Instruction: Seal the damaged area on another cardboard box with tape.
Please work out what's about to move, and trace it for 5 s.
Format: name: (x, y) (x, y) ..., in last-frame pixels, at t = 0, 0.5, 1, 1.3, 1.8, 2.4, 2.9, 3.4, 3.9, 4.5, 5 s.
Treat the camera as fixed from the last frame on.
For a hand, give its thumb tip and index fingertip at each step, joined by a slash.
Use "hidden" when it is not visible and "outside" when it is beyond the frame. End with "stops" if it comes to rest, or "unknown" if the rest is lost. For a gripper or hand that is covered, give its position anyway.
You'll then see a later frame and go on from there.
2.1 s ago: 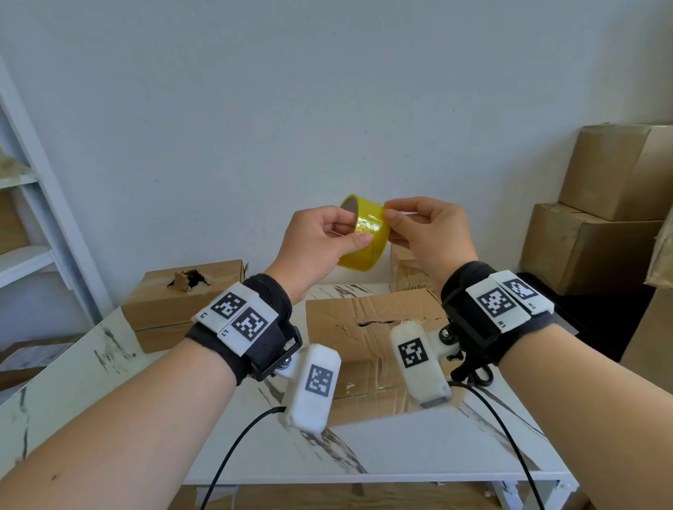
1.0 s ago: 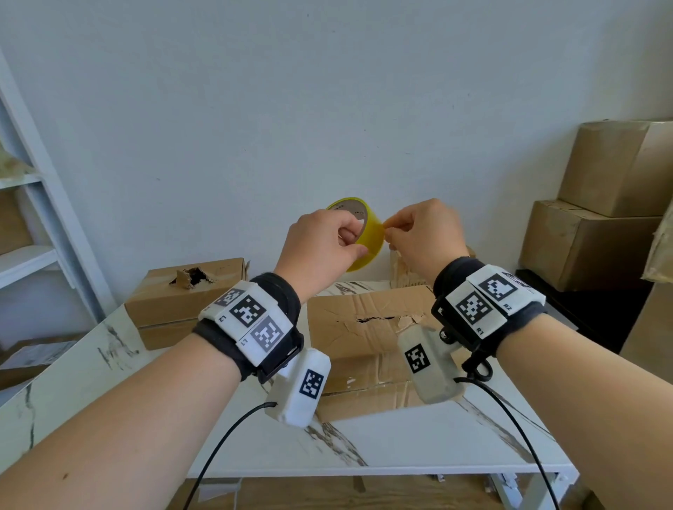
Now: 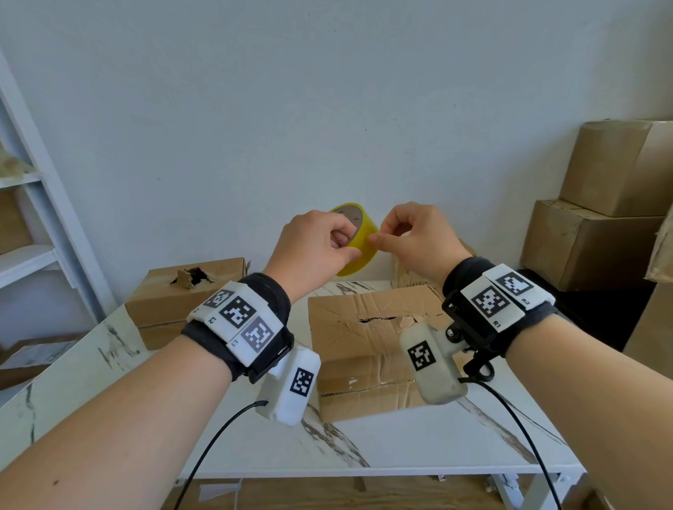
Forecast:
yellow tape roll: (351, 239) (341, 244) (348, 233) (333, 223) (327, 217) (339, 255) (310, 274) (290, 298) (262, 320) (276, 328) (271, 337)
left hand: (362, 251)/(361, 240) (347, 236)/(341, 232) (352, 239)/(344, 235) (351, 235)/(339, 229) (337, 250)/(334, 235) (362, 233)/(330, 247) (335, 228)/(300, 244) (325, 255)/(294, 276) (309, 299)/(270, 288) (316, 309)/(284, 300) (315, 317)/(283, 308)
right hand: (367, 238)/(383, 239) (367, 233)/(380, 233) (372, 234)/(378, 233) (369, 232)/(377, 232) (371, 235)/(379, 235) (386, 244)/(394, 248) (406, 258)/(410, 255) (440, 285)/(445, 284) (446, 295)/(453, 296) (445, 301)/(463, 305) (444, 307)/(461, 307)

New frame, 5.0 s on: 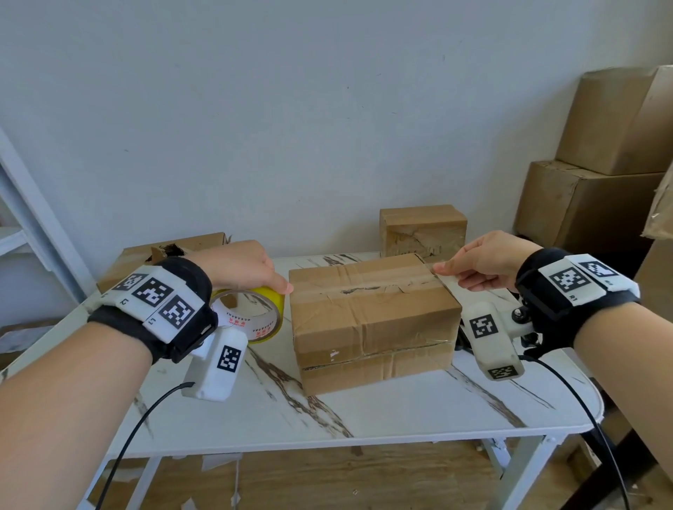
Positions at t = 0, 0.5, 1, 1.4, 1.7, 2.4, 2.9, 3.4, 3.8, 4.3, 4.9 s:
yellow tape roll: (248, 312) (250, 315) (262, 325) (263, 328) (265, 328) (269, 328) (268, 331) (267, 332) (269, 331) (266, 325) (262, 324)
slit cardboard box with shipping label: (373, 323) (373, 323) (373, 323) (373, 323) (373, 323) (373, 323) (373, 323) (373, 323) (373, 323) (373, 323) (331, 333)
left hand: (295, 290)/(258, 282) (294, 292)/(260, 287) (334, 277)/(293, 287) (334, 292)/(299, 301) (339, 292)/(295, 298) (334, 295)/(295, 296) (334, 296)/(294, 303) (333, 296)/(298, 303) (323, 281)/(296, 290) (299, 272)/(288, 286) (272, 279)/(267, 291)
right hand: (431, 274)/(448, 274) (430, 280)/(449, 278) (406, 264)/(423, 251) (417, 271)/(407, 275) (423, 264)/(429, 266) (428, 279)/(440, 290) (359, 288)/(391, 259) (375, 295)/(389, 255) (359, 283)/(396, 260) (375, 272)/(369, 259) (291, 352)/(272, 271)

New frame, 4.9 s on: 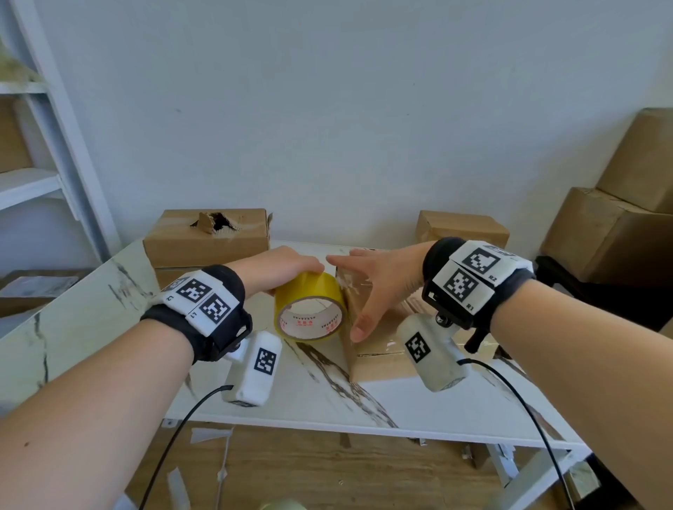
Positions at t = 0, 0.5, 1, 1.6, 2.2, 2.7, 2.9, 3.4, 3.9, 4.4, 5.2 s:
yellow tape roll: (309, 306) (301, 301) (278, 245) (244, 220) (298, 211) (353, 192) (364, 188) (351, 195) (351, 238) (358, 259) (358, 265)
slit cardboard box with shipping label: (391, 324) (387, 322) (370, 306) (356, 269) (397, 266) (430, 270) (436, 271) (440, 273) (456, 280) (452, 282) (440, 279)
left hand: (327, 263)/(316, 274) (327, 257)/(298, 273) (289, 200)/(283, 216) (282, 184)/(240, 172) (341, 178)/(317, 194) (385, 145)/(361, 162) (391, 142)/(368, 152) (390, 161)/(359, 163) (406, 201)/(357, 209) (414, 211)/(364, 235) (383, 222)/(355, 240)
right hand: (351, 338)/(327, 255) (344, 339)/(329, 257) (314, 274)/(319, 221) (326, 218)/(335, 175) (395, 228)/(384, 176) (452, 210)/(432, 184) (460, 211)/(439, 187) (468, 212)/(444, 189) (492, 223)/(468, 201) (472, 207)/(462, 202) (408, 230)/(434, 222)

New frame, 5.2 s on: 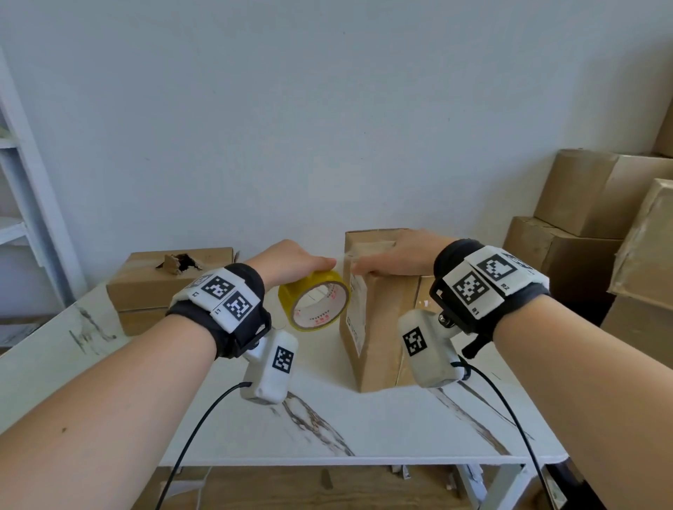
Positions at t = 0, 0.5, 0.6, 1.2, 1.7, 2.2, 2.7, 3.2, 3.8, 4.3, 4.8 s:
yellow tape roll: (314, 299) (310, 257) (305, 252) (275, 284) (262, 310) (253, 317) (267, 322) (268, 326) (269, 329) (258, 328) (228, 330)
slit cardboard box with shipping label: (388, 308) (352, 293) (353, 295) (369, 297) (372, 304) (360, 316) (362, 328) (358, 329) (353, 329) (348, 332) (311, 340)
left hand: (336, 258)/(311, 275) (315, 216)/(314, 235) (309, 211)/(308, 234) (292, 241)/(267, 264) (301, 275)/(257, 281) (296, 289)/(264, 293) (308, 299)/(279, 303) (313, 302)/(281, 308) (309, 300)/(277, 316) (293, 292)/(260, 309) (260, 294)/(239, 303)
right hand: (354, 265)/(382, 256) (362, 234)/(373, 244) (363, 234)/(373, 244) (390, 242)/(401, 255) (403, 254)/(412, 264) (397, 274)/(390, 285) (408, 290)/(406, 296) (370, 286)/(386, 268) (331, 289)/(338, 270) (380, 287)/(373, 277) (268, 353)/(265, 291)

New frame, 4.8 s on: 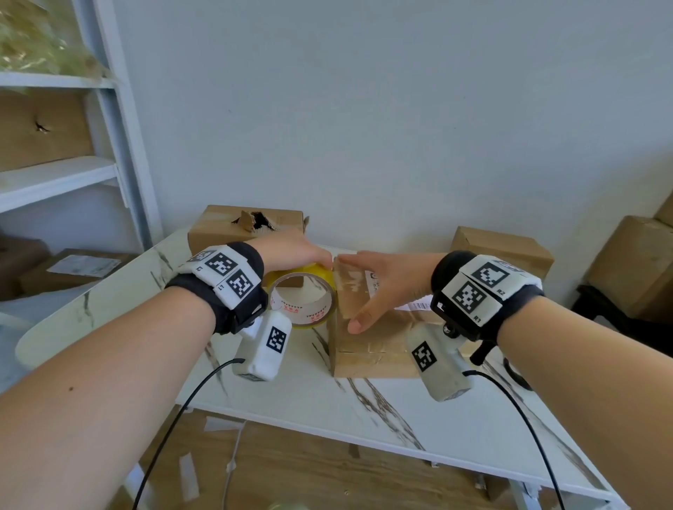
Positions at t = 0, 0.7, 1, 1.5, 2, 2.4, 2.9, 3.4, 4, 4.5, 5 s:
yellow tape roll: (301, 295) (293, 268) (309, 176) (371, 178) (336, 169) (305, 195) (333, 234) (360, 251) (372, 264) stops
slit cardboard box with shipping label: (387, 321) (369, 319) (353, 282) (413, 289) (416, 283) (420, 285) (434, 290) (452, 295) (443, 296) stops
left hand: (336, 263)/(314, 270) (311, 224)/(303, 243) (306, 123)/(298, 162) (392, 118)/(372, 145) (382, 131)/(353, 139) (370, 173)/(316, 179) (394, 208)/(342, 204) (428, 218)/(364, 228) (428, 218)/(376, 245) (428, 219)/(376, 251) (400, 216)/(375, 251)
right hand: (346, 328)/(340, 261) (312, 314)/(309, 233) (324, 229)/(337, 171) (437, 238)/(420, 187) (438, 241)/(418, 189) (450, 244)/(428, 192) (488, 258)/(452, 204) (463, 244)/(454, 208) (474, 214)/(450, 207) (431, 208)/(462, 213) (475, 216)/(463, 226)

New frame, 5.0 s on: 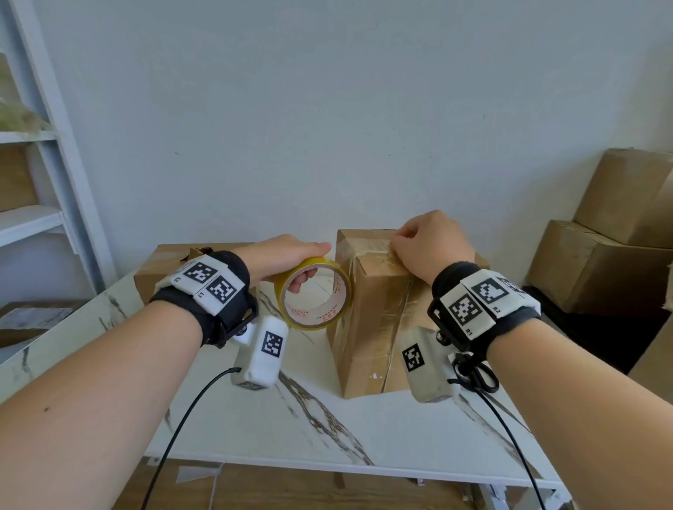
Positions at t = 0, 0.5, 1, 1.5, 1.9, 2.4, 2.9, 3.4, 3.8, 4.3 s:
yellow tape roll: (313, 292) (323, 275) (328, 250) (300, 259) (247, 310) (249, 322) (265, 329) (266, 337) (266, 337) (272, 340)
slit cardboard box with shipping label: (379, 312) (383, 309) (371, 312) (365, 313) (382, 328) (373, 337) (360, 338) stops
left hand: (335, 242)/(313, 277) (339, 230)/(321, 257) (351, 197)/(319, 224) (323, 207)/(286, 236) (289, 281)/(248, 277) (310, 291)/(253, 293) (313, 296)/(276, 304) (337, 300)/(290, 280) (323, 288)/(290, 281) (331, 291)/(293, 291)
right hand: (400, 236)/(391, 245) (367, 249)/(390, 239) (395, 241)/(404, 243) (394, 243)/(403, 246) (430, 280)/(431, 289) (428, 309)/(428, 311) (366, 285)/(400, 271) (387, 287)/(393, 278) (369, 300)/(389, 274) (346, 293)/(396, 270)

